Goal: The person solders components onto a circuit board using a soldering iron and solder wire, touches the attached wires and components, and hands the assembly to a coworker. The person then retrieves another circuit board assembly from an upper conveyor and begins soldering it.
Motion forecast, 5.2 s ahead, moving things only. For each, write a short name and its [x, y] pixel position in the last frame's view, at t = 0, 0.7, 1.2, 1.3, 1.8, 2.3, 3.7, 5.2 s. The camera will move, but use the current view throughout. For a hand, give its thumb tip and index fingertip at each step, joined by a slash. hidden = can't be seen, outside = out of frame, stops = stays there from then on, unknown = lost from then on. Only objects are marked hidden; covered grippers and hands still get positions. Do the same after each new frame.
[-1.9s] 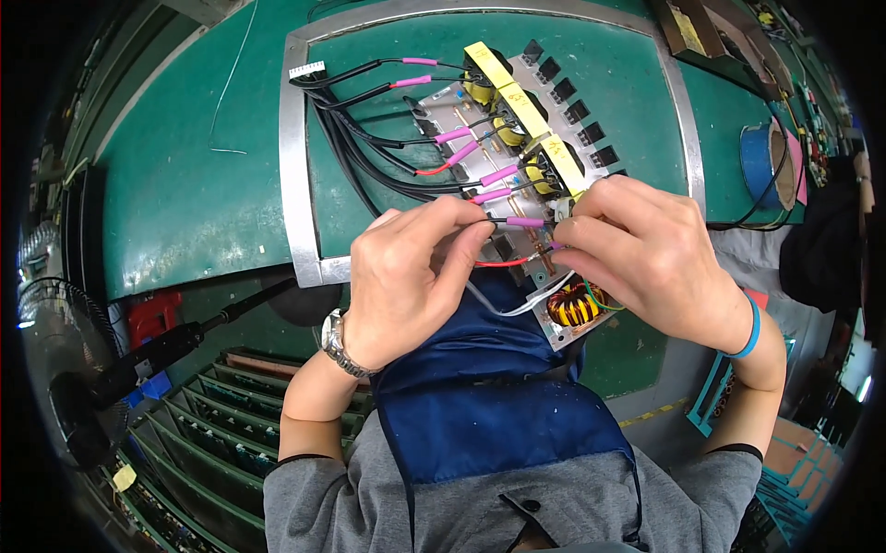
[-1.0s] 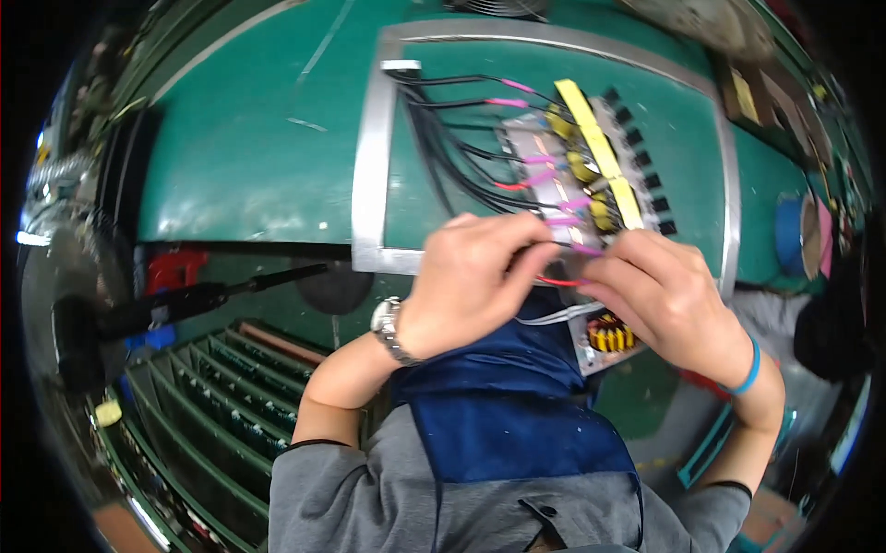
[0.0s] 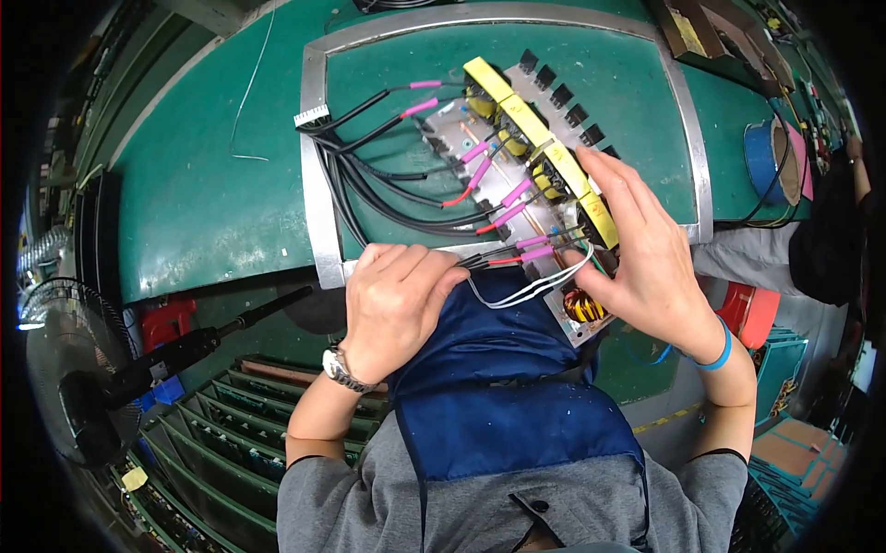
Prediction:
circuit board assembly with yellow transformers and wires: [529, 180] [545, 176] [569, 211] [598, 224] [605, 227] [629, 227] [842, 313] [827, 167]
left hand: [460, 276]/[447, 270] [457, 228]/[448, 215] [436, 171]/[423, 139] [445, 184]/[434, 146] [410, 178]/[402, 170] [353, 223]/[342, 190] [351, 220]/[347, 202] [325, 244]/[315, 233]
right hand: [580, 261]/[590, 154] [569, 266]/[585, 157] [575, 253]/[591, 154] [570, 253]/[590, 156] [556, 248]/[571, 161] [548, 239]/[577, 188] [800, 336]/[817, 331] [826, 159]/[837, 176]

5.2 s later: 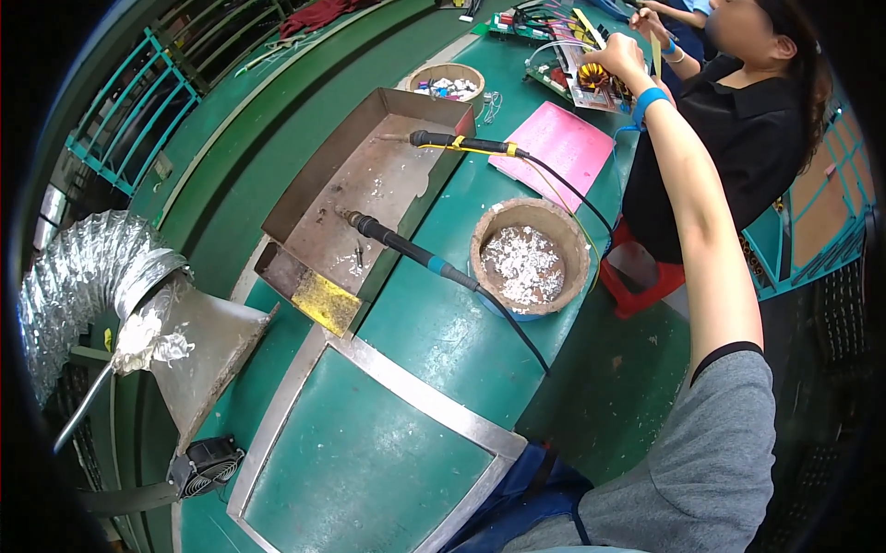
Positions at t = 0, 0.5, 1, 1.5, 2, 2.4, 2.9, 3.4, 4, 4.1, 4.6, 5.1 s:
right hand: [581, 58]/[604, 48] [579, 60]/[604, 50] [578, 54]/[599, 44] [570, 55]/[597, 46] [576, 57]/[599, 47] [605, 65]/[586, 37] [609, 313]/[602, 313] [568, 481]/[558, 455] [565, 493]/[550, 470] [563, 492]/[548, 469] [551, 485]/[537, 462] [495, 480]/[491, 488]

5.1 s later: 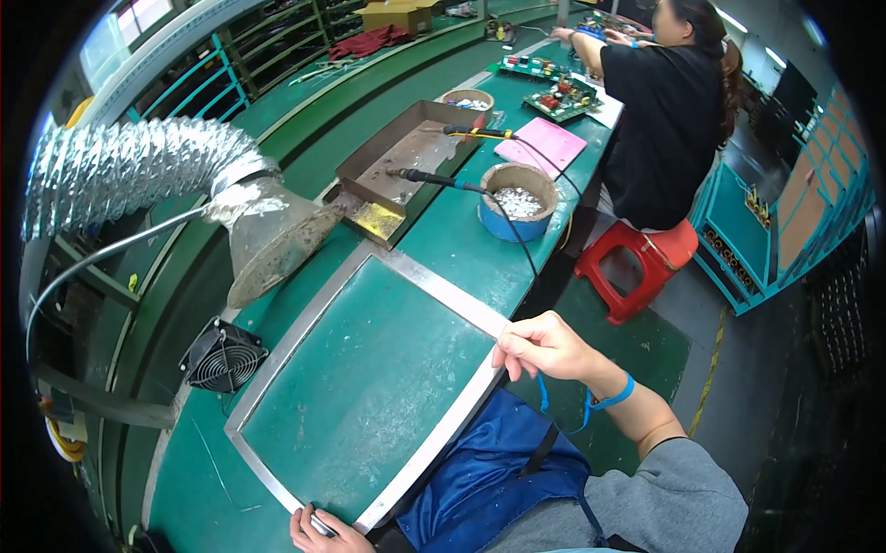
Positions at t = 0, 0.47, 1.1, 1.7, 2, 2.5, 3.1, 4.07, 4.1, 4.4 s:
left hand: [317, 511]/[310, 510] [322, 514]/[315, 509] [324, 507]/[315, 506] [331, 510]/[320, 507] [332, 503]/[320, 500] [331, 503]/[319, 501] [334, 504]/[322, 502] [319, 514]/[312, 509] [319, 514]/[312, 509] unknown
right hand: [502, 344]/[497, 366] [446, 369]/[457, 390] [440, 381]/[456, 390] [457, 363]/[469, 379] [470, 345]/[482, 363] [466, 343]/[482, 362] [466, 349]/[481, 366] [437, 388]/[454, 393] stops

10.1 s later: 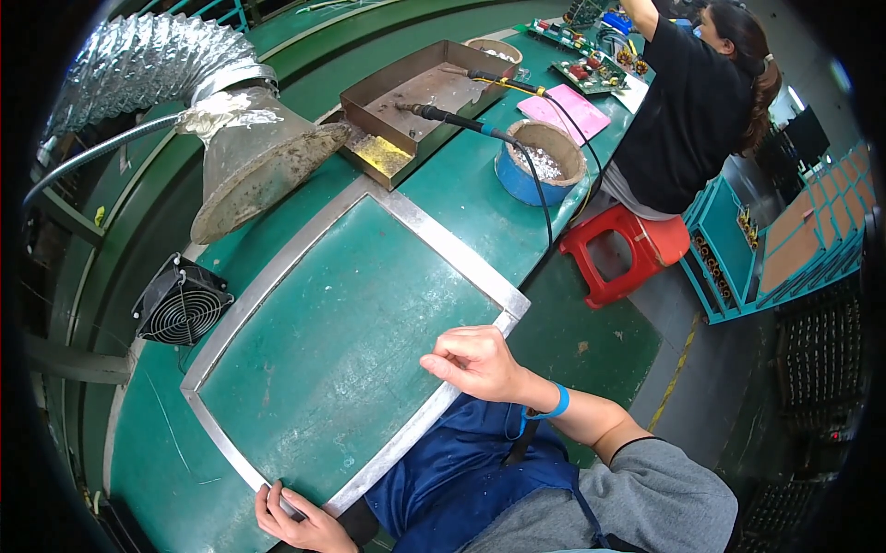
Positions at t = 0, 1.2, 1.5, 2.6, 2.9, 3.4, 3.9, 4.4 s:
left hand: [283, 494]/[277, 488] [276, 481]/[271, 477] [277, 484]/[271, 481] [291, 494]/[281, 488] [260, 472]/[250, 465] [260, 432]/[242, 427] [222, 468]/[201, 456] [214, 484]/[208, 478]
right hand: [423, 360]/[447, 367] [424, 334]/[438, 343] [426, 338]/[438, 348] [437, 331]/[447, 347] [433, 364]/[461, 370] [465, 348]/[474, 362] [460, 326]/[469, 344] [419, 344]/[444, 353]

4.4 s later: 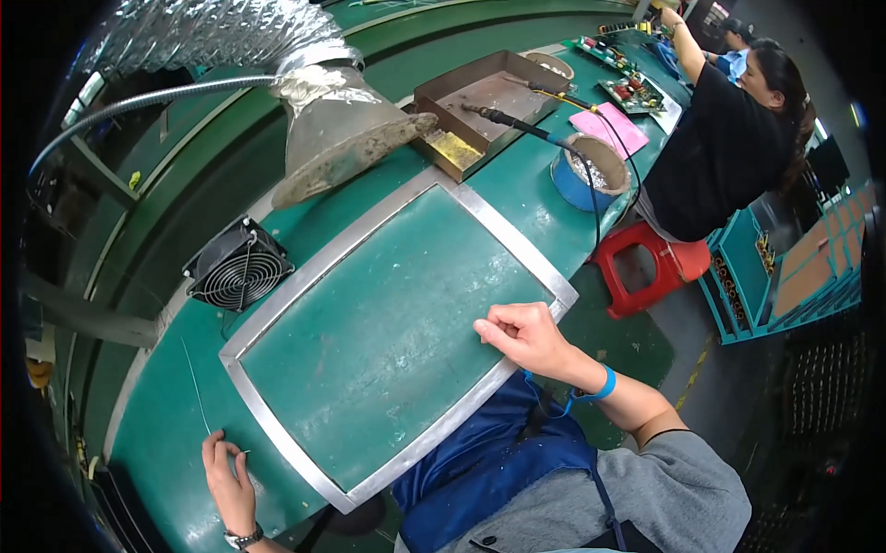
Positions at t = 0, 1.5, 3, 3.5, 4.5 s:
thin silver solder wire: [206, 423] [272, 386] [278, 364] [281, 368] [291, 377]
left hand: [238, 458]/[233, 453] [278, 392]/[278, 386] [282, 369]/[275, 368] [291, 367]/[283, 368] [295, 387]/[293, 376]
right hand: [478, 326]/[498, 337] [343, 365]/[345, 358] [358, 334]/[346, 331] [357, 331]/[349, 332] [357, 350]/[348, 350]

